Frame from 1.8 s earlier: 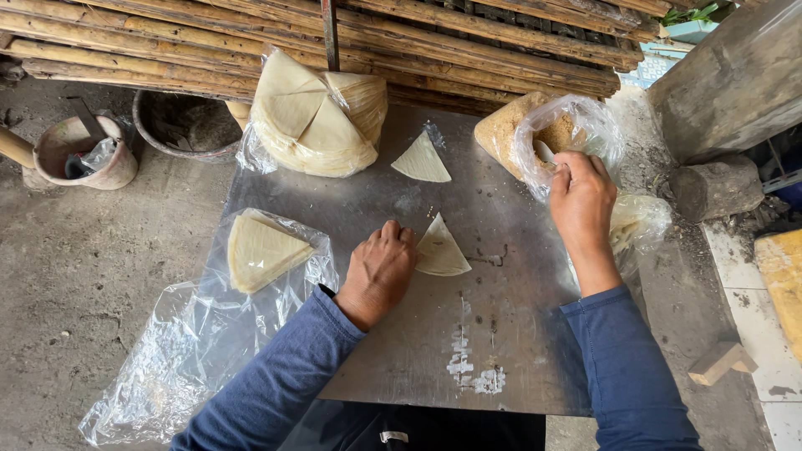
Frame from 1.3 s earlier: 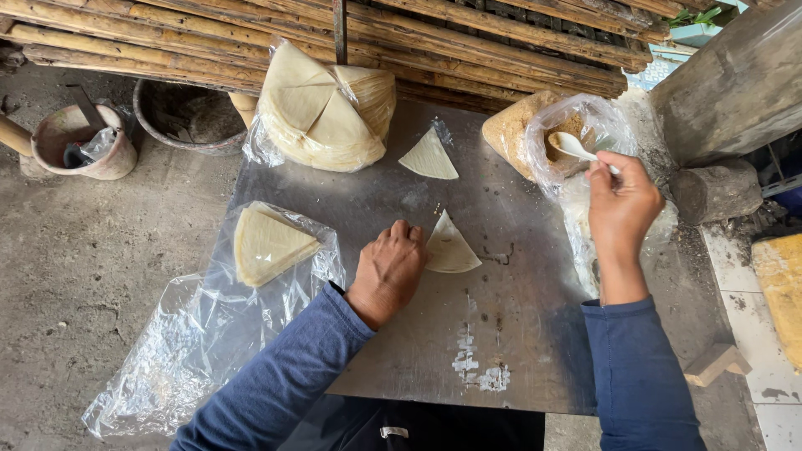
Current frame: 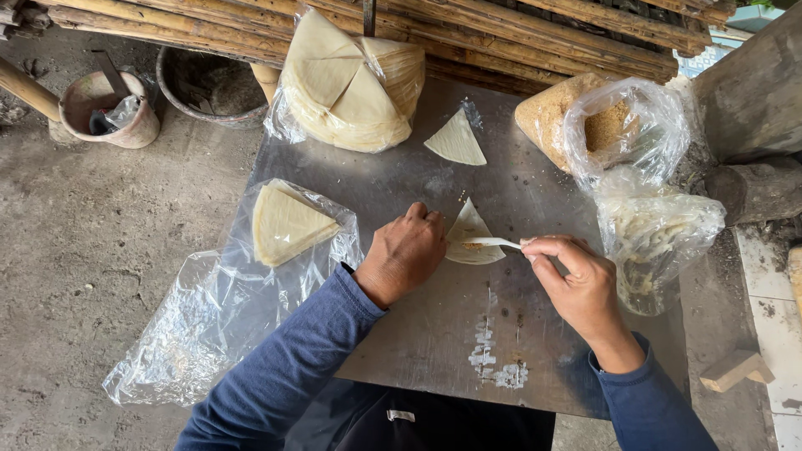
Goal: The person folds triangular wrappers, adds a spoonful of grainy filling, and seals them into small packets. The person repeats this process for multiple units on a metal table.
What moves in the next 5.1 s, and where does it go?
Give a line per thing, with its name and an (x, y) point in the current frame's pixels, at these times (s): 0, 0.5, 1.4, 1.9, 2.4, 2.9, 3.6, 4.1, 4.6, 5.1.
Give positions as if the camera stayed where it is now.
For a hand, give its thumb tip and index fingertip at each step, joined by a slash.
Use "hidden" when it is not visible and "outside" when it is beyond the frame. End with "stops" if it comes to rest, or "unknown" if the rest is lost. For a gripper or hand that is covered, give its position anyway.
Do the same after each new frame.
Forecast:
white plastic spoon: (497, 242) (498, 248) (602, 146) (642, 144) (493, 236) (479, 239) (534, 210) (596, 142) stops
right hand: (533, 253)/(531, 247) (529, 263)/(529, 261) (615, 152)/(611, 147) (678, 154)/(677, 151) (527, 240)/(523, 235) (513, 253)/(510, 251) (574, 223)/(577, 219) (614, 181)/(629, 150) (489, 260)/(485, 248) (479, 249)/(476, 237)

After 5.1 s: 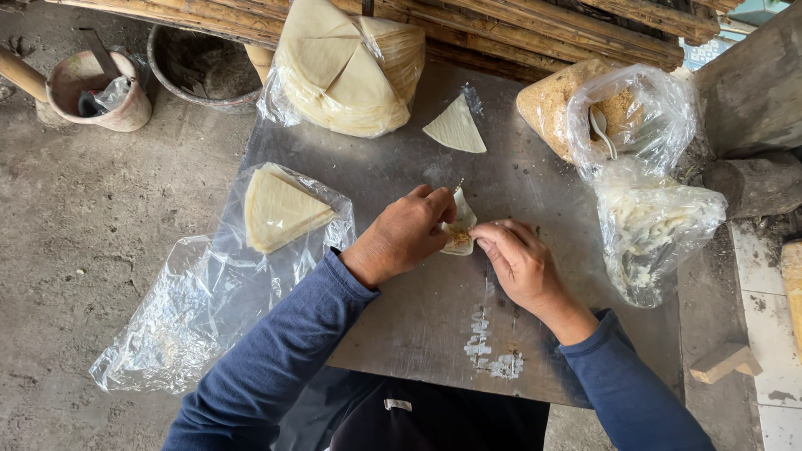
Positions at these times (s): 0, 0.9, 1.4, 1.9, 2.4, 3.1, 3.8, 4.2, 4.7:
triangular pastry wrapper: (460, 229) (459, 223) (459, 222) (458, 216) (461, 214) (458, 211) (460, 207) stops
left hand: (441, 234)/(444, 217) (450, 246)/(447, 232) (449, 236)/(446, 231) (450, 222)/(447, 216) (452, 215)/(446, 210) (451, 221)/(442, 214) (454, 212)/(448, 201) (451, 212)/(449, 202) (456, 209)/(453, 195)
right hand: (481, 242)/(477, 229) (461, 262)/(461, 239) (466, 251)/(464, 236) (470, 229)/(465, 224) (464, 239)/(462, 231) (460, 233)/(463, 226) (463, 223)/(463, 216) (467, 217)/(462, 204) (466, 209)/(465, 203)

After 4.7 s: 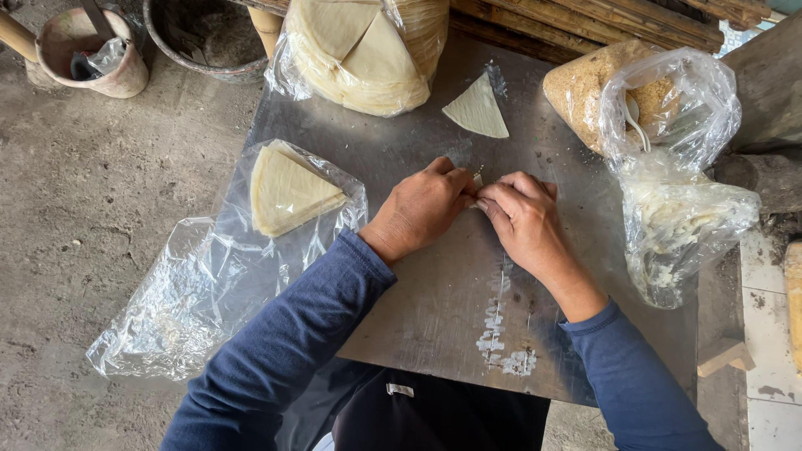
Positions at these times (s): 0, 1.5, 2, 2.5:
left hand: (472, 201)/(469, 186) (468, 185)/(468, 180) stops
right hand: (481, 201)/(481, 195) (484, 189)/(488, 184) (481, 198)/(482, 189) (483, 188)/(481, 179)

